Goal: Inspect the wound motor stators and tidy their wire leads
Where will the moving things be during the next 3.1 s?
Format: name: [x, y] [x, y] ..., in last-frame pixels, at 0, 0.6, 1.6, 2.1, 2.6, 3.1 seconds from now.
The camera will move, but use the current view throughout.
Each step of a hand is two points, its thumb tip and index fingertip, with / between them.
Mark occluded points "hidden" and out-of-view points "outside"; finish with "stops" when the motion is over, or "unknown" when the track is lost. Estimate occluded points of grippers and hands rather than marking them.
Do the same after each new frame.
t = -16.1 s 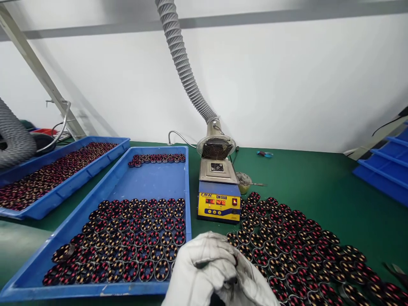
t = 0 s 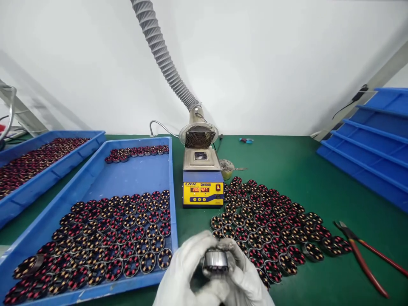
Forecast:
wound motor stator: [215, 263] [220, 274] [209, 259] [209, 262] [213, 257] [215, 260]
left hand: [209, 270]/[208, 235] [222, 281]/[219, 263] [207, 264]/[213, 252] [213, 267]/[221, 247] [194, 249]/[200, 237] [214, 287]/[215, 240]
right hand: [228, 260]/[219, 246] [250, 251]/[235, 252] [207, 262]/[197, 241] [211, 257]/[203, 238] [214, 262]/[205, 242] [221, 250]/[207, 241]

